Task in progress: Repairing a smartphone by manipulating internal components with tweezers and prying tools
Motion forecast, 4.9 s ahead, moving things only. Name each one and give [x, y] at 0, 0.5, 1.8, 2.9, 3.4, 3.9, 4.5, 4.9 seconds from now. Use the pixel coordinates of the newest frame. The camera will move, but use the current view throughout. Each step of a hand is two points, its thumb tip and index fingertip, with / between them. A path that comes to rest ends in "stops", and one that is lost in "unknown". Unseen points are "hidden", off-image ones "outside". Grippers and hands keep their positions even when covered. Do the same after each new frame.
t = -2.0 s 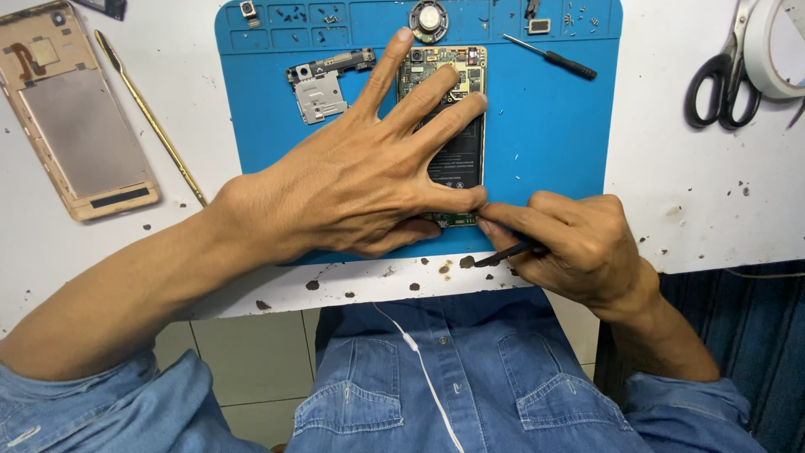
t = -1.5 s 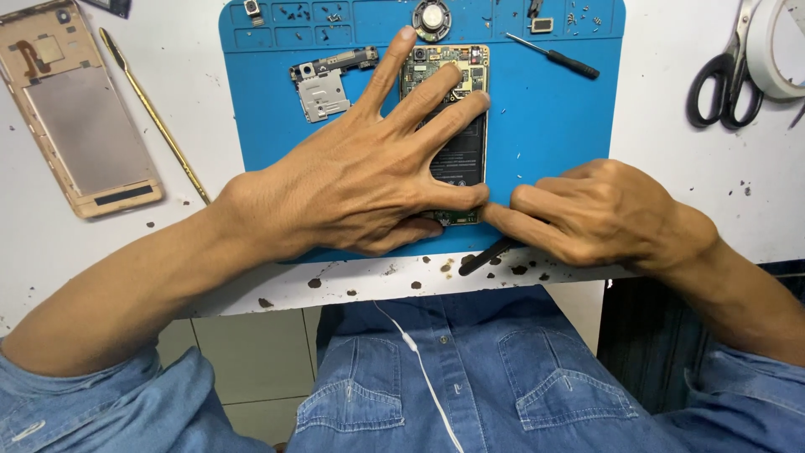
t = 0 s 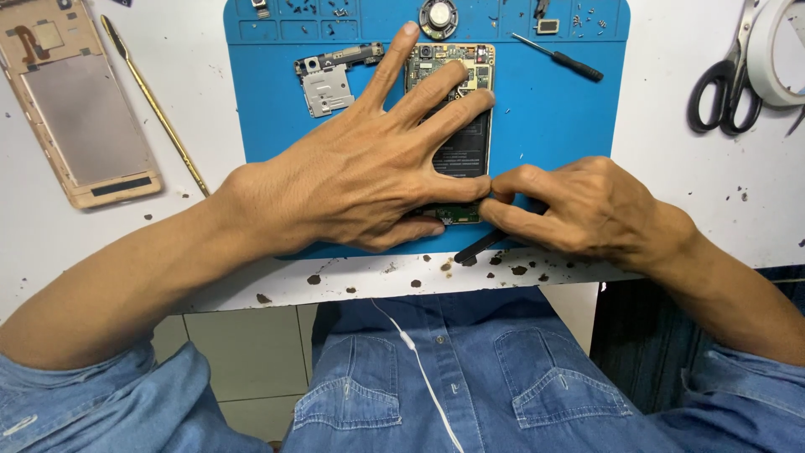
black tweezers: [501, 234] [503, 236] [525, 234] [688, 144] [618, 133] [623, 120] [584, 90] [558, 99]
thin black antenna cable: hidden hidden [498, 197] [558, 158] [543, 142] [522, 142] [503, 140] [491, 145]
left hand: [448, 229]/[498, 176] [448, 234]/[486, 178] [448, 235]/[486, 172] [534, 188]/[541, 187] [527, 182]/[523, 195] [522, 175]/[518, 195] [488, 161]/[489, 127] [455, 197]/[458, 191]
right hand: [498, 206]/[489, 204] [498, 209]/[488, 200] [506, 210]/[512, 198] [612, 167]/[596, 140] [573, 150]/[567, 141] [532, 126]/[568, 102] [502, 132]/[520, 110] [491, 133]/[519, 115]

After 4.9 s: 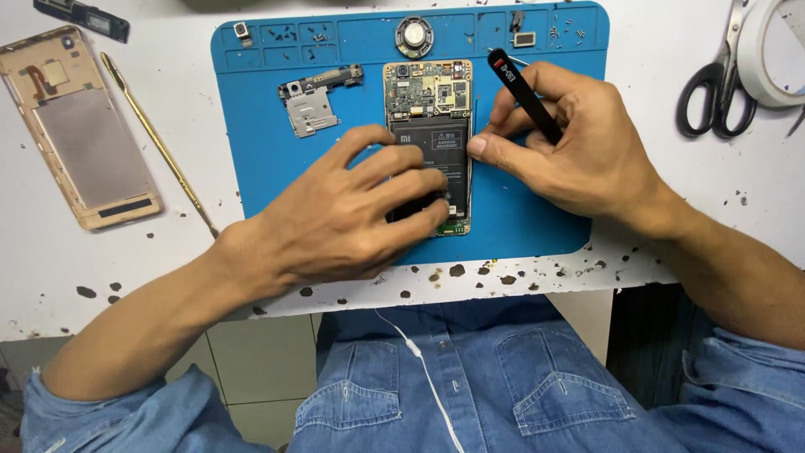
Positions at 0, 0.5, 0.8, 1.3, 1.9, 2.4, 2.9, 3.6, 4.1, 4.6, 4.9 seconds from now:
black tweezers: [536, 111] [535, 115] [537, 118] [544, 126] [541, 135] [538, 137] [538, 138] [536, 139] [533, 134] stops
left hand: [434, 211]/[437, 206] [443, 216]/[446, 217] [444, 215]/[448, 219] [443, 214]/[447, 221] [444, 218]/[446, 221] [443, 216]/[446, 223] [446, 227]/[456, 228] [443, 228]/[465, 222] [442, 230]/[467, 223] [442, 224]/[460, 224] [448, 224]/[453, 225]
right hand: [472, 146]/[499, 128] [469, 158]/[501, 133] [470, 160]/[504, 137] [473, 165]/[511, 137] [468, 165]/[513, 142] [469, 169]/[506, 146] [467, 166]/[510, 146] [465, 165]/[511, 151] [466, 166]/[503, 144] [466, 165]/[500, 134] [468, 166]/[502, 133]

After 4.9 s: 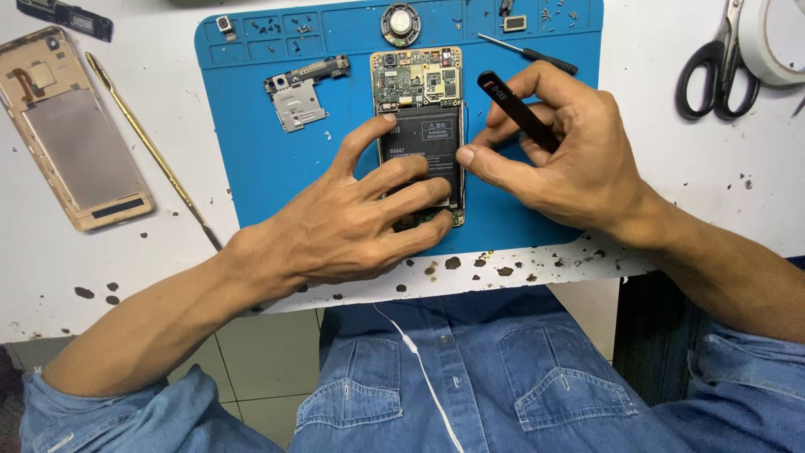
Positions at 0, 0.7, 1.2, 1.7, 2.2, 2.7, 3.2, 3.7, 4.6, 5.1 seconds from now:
black tweezers: [525, 118] [522, 123] [522, 123] [520, 120] [520, 120] [521, 119] [523, 118] [717, 168] [622, 240] [585, 248]
left hand: [441, 215]/[445, 216] [441, 213]/[451, 216] [437, 214]/[454, 214] [437, 213]/[456, 211] [438, 214]/[448, 216] [437, 208]/[450, 211] [439, 214]/[473, 198] [434, 195]/[461, 179] [469, 200]/[441, 182] [452, 178]/[435, 185]
right hand: [460, 156]/[494, 120] [458, 156]/[491, 123] [457, 156]/[489, 123] [457, 157]/[491, 124] [457, 157]/[488, 124] [461, 158]/[488, 126] [462, 157]/[486, 121] [719, 180]/[631, 195] [580, 241]/[595, 226] [542, 238]/[554, 230]

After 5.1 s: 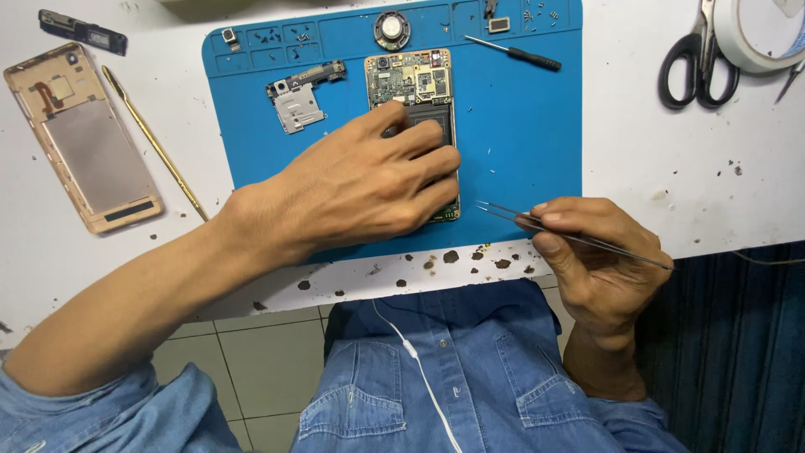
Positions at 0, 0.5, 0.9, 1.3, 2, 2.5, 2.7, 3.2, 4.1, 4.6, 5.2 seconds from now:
black tweezers: [576, 235] [586, 238] [598, 240] [607, 243] [605, 239] [573, 245] [568, 242] [569, 243] [567, 240] [564, 241] [561, 244]
left hand: [445, 172]/[429, 179] [427, 191]/[432, 185] [428, 174]/[424, 179] [397, 192]/[418, 166] [413, 196]/[416, 199] [431, 202]/[440, 198] [441, 205]/[446, 200] [436, 209]/[441, 212] [432, 211]/[448, 211] [436, 205]/[444, 208] [445, 212]/[448, 210]
right hand: [535, 227]/[546, 219] [545, 234]/[553, 222] [556, 235]/[560, 224] [562, 238]/[568, 226] [557, 237]/[563, 225] [522, 234]/[528, 227] [516, 232]/[523, 225] [514, 232]/[523, 224] [514, 229]/[523, 220] [513, 230]/[520, 222] [508, 235]/[517, 225]

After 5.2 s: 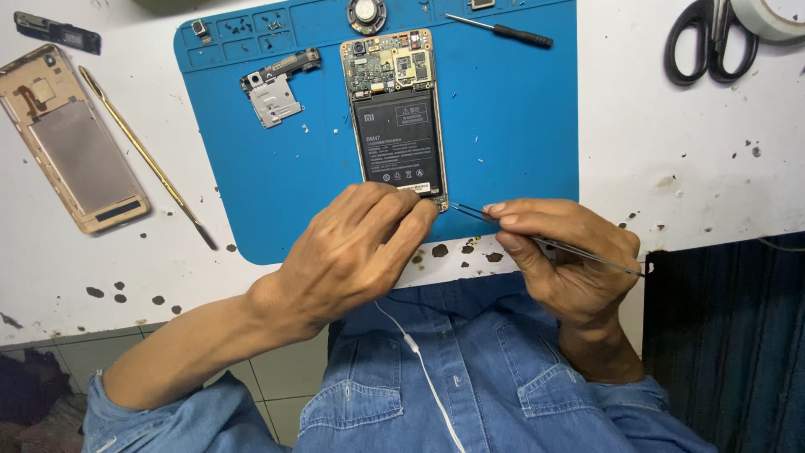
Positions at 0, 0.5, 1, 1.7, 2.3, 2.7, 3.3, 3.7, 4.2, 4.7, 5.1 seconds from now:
black tweezers: [547, 240] [559, 232] [571, 216] [529, 169] [516, 122] stops
thin black antenna cable: hidden hidden hidden hidden hidden hidden [450, 181] [442, 182] [444, 178] [435, 193] [391, 211]
opened smartphone with exposed battery: [395, 123] [394, 124] [392, 127] [388, 131] [388, 138] [383, 143] [391, 134] [392, 134] [402, 140] [395, 127] [391, 127]
left hand: [427, 207]/[429, 205] [432, 184]/[443, 180] [436, 159]/[447, 175] [447, 169]/[448, 179] [440, 180]/[452, 186] [421, 195]/[448, 144] [443, 215]/[404, 176] [461, 207]/[395, 161] [418, 216]/[397, 160] [387, 209]/[363, 162] [364, 226]/[337, 195]
right hand: [496, 229]/[504, 219] [506, 223]/[513, 216] [522, 211]/[536, 198] [514, 190]/[542, 122] [460, 209]/[434, 205] [443, 223]/[438, 212] [462, 195]/[455, 187] [454, 188]/[446, 184] [454, 186]/[443, 171] [434, 197]/[433, 182] [404, 213]/[394, 205]

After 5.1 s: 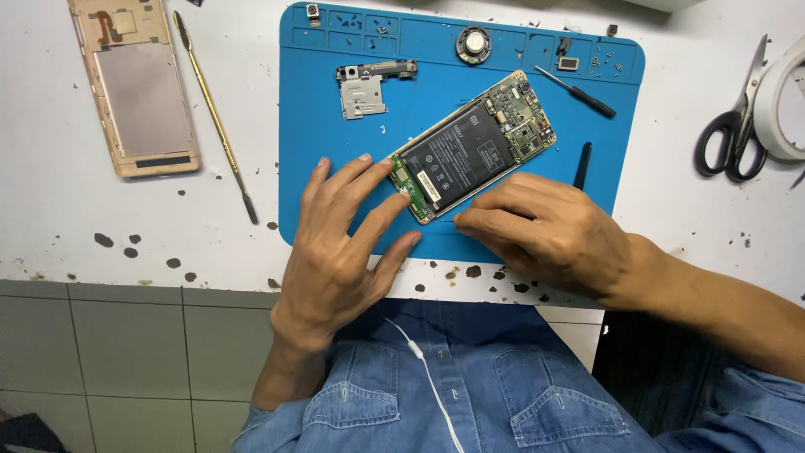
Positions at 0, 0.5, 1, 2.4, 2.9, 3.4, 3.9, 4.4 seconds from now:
thin black antenna cable: [455, 223] [442, 218] [446, 216] [437, 219] [434, 219] hidden hidden hidden
left hand: [421, 231]/[406, 197] [415, 231]/[402, 200] [414, 232]/[394, 212] [427, 244]/[415, 216] [427, 245]/[412, 219] [427, 246]/[408, 207] [426, 246]/[404, 211] [425, 245]/[402, 213]
right hand: [468, 227]/[459, 218] [453, 228]/[448, 218] [452, 225]/[449, 216] [451, 229]/[445, 220] [452, 228]/[442, 219] [452, 232]/[435, 220] [452, 233]/[432, 220] [445, 232]/[431, 218]

